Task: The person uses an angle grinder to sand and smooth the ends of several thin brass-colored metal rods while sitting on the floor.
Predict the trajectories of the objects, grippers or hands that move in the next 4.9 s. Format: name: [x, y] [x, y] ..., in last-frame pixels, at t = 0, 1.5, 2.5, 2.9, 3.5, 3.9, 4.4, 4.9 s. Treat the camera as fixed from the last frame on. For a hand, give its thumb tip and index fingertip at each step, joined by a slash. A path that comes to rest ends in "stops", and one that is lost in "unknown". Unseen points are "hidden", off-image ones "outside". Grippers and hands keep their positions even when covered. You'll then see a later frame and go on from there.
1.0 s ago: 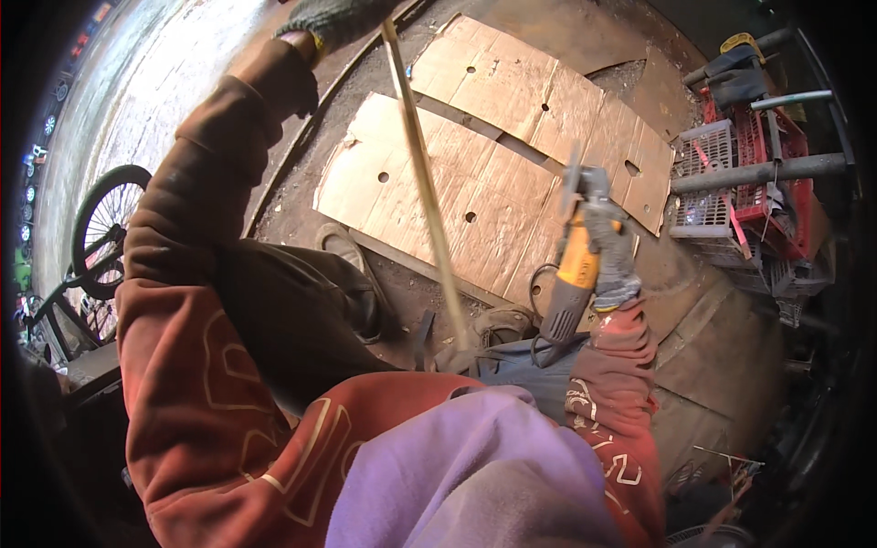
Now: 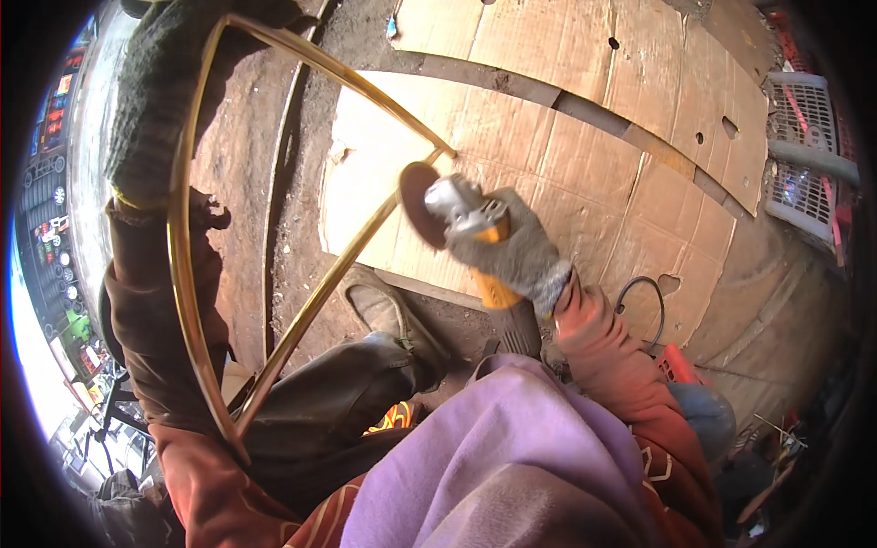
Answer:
yellow and gray angle grinder: [486, 253] [590, 256] [725, 496] [641, 362] [550, 348] [473, 339] [469, 327] [487, 293]
brass-colored metal rod frame: [219, 48] [279, 193] [162, 160] [281, 183] [233, 354] [284, 391] [265, 374] [249, 354]
right hand: [450, 253]/[469, 213] [557, 303]/[570, 221] [681, 496]/[766, 467] [615, 365]/[659, 308] [525, 373]/[542, 313] [455, 364]/[468, 304] [454, 348]/[466, 290] [458, 304]/[475, 252]

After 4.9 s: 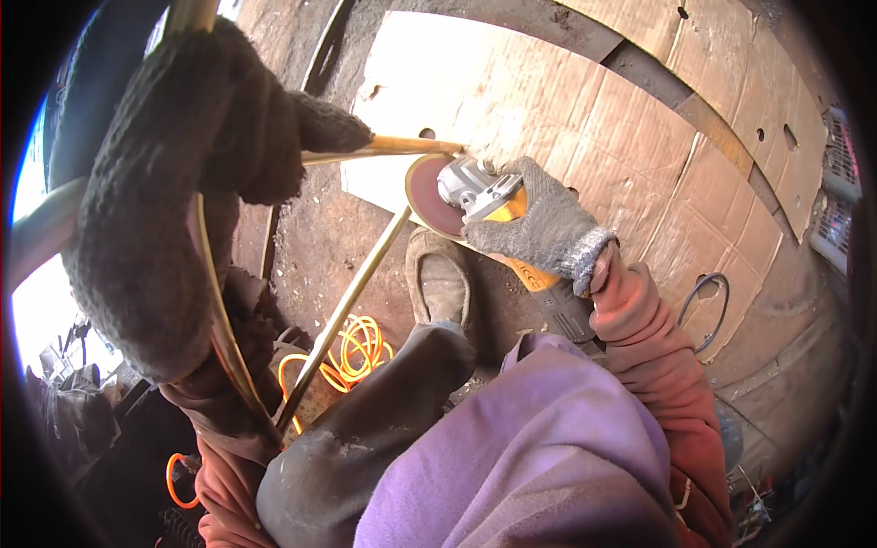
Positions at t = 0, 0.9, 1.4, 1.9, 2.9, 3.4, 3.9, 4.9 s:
yellow and gray angle grinder: [510, 233] [530, 229] [528, 220] [512, 253] [494, 252] [502, 238] [499, 240] [514, 231]
brass-colored metal rod frame: [199, 199] [224, 229] [236, 247] [196, 187] [129, 179] [150, 149] [146, 148] [142, 155]
left hand: [110, 162]/[161, 82] [120, 160]/[210, 57] [192, 142]/[274, 48] [175, 150]/[199, 69] [151, 124]/[178, 53] [153, 119]/[186, 57] [147, 101]/[187, 49] [154, 124]/[205, 84]
right hand: [473, 236]/[505, 186] [490, 225]/[508, 193] [485, 212]/[502, 182] [481, 261]/[502, 209] [466, 237]/[487, 212] [469, 227]/[494, 198] [466, 226]/[486, 203] [475, 229]/[498, 205]

